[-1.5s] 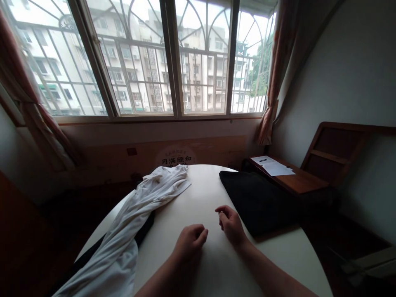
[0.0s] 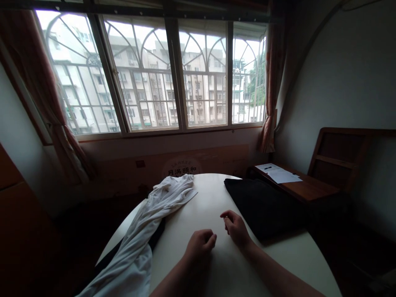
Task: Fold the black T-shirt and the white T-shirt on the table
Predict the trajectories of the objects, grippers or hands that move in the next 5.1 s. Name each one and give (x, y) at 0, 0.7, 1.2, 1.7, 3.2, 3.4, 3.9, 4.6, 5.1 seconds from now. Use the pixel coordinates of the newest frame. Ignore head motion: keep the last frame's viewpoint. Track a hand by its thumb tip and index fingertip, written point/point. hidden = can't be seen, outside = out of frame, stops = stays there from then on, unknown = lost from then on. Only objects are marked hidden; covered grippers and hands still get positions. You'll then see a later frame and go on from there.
white T-shirt: (148, 223) (148, 223) (148, 223) (148, 225) (218, 261) (221, 295) outside (223, 288) (222, 282)
left hand: (216, 236)/(211, 247) (215, 236)/(211, 248) (212, 230)/(211, 238) (171, 207)/(171, 208) (186, 218)/(185, 217) (195, 229)/(197, 238) (206, 245)/(216, 237) (187, 224)/(184, 228) (195, 222)/(192, 227)

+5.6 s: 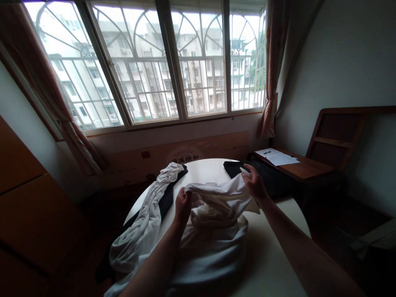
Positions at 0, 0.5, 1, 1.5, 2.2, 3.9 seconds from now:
white T-shirt: (215, 227) (215, 228) (214, 230) (212, 230) (213, 229) (201, 199)
right hand: (243, 172)/(244, 165) (243, 174)/(242, 167) (216, 201)/(214, 179) (232, 185)/(233, 182) (256, 169)/(258, 164) (248, 158)/(244, 157)

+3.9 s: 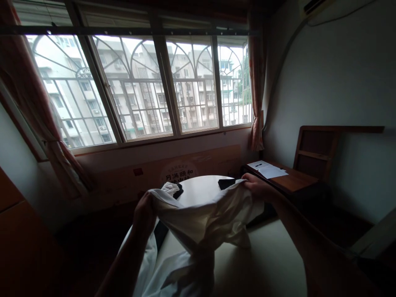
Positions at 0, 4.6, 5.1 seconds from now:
left hand: (154, 192)/(156, 193) (114, 89)/(101, 109) unknown
right hand: (242, 183)/(239, 182) (287, 60)/(284, 78) unknown

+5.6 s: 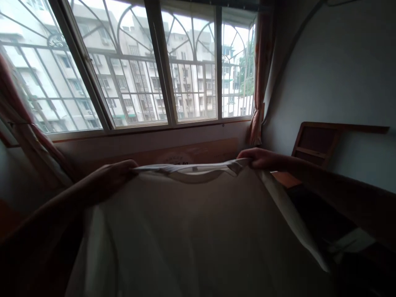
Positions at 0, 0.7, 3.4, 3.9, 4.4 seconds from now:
white T-shirt: (198, 239) (203, 239) (213, 220) (205, 220) (204, 220)
left hand: (140, 165)/(137, 171) (165, 198)/(168, 190) (211, 217)/(209, 209) stops
right hand: (247, 168)/(236, 166) (239, 196)/(231, 184) (237, 177)/(241, 176) (241, 155)/(243, 156) unknown

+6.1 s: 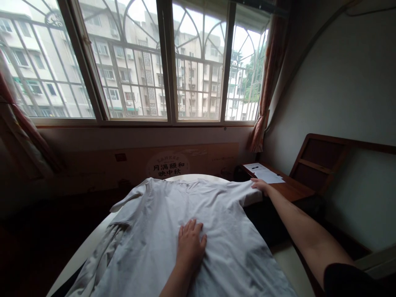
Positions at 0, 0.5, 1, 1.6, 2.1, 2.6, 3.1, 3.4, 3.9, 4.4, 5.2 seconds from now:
white T-shirt: (192, 243) (187, 245) (185, 247) (193, 239) (188, 224) (185, 226) (187, 228) (192, 229) (194, 244) (194, 241) (191, 231)
left hand: (202, 236)/(203, 225) (203, 236)/(203, 225) (203, 236)/(203, 226) (215, 193)/(213, 191) (226, 178)/(222, 177) (224, 172)/(222, 172) (219, 171)/(217, 171) (227, 190)/(225, 190) (224, 205)/(226, 206) (226, 209)/(228, 208) (225, 175)/(223, 174)

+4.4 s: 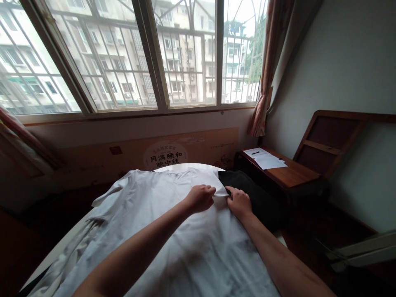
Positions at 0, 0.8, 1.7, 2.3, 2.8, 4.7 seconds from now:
white T-shirt: (173, 235) (174, 224) (171, 223) (172, 245) (165, 239) (165, 235)
left hand: (210, 201)/(212, 200) (215, 164)/(213, 163) (220, 182)/(219, 175) (127, 182)/(125, 179) (100, 203)/(96, 203) (100, 231)/(117, 212)
right hand: (229, 196)/(226, 187) (229, 195)/(225, 194) (219, 208)/(213, 206) (215, 206)/(209, 203) (130, 206)/(134, 197) (134, 177)/(137, 171)

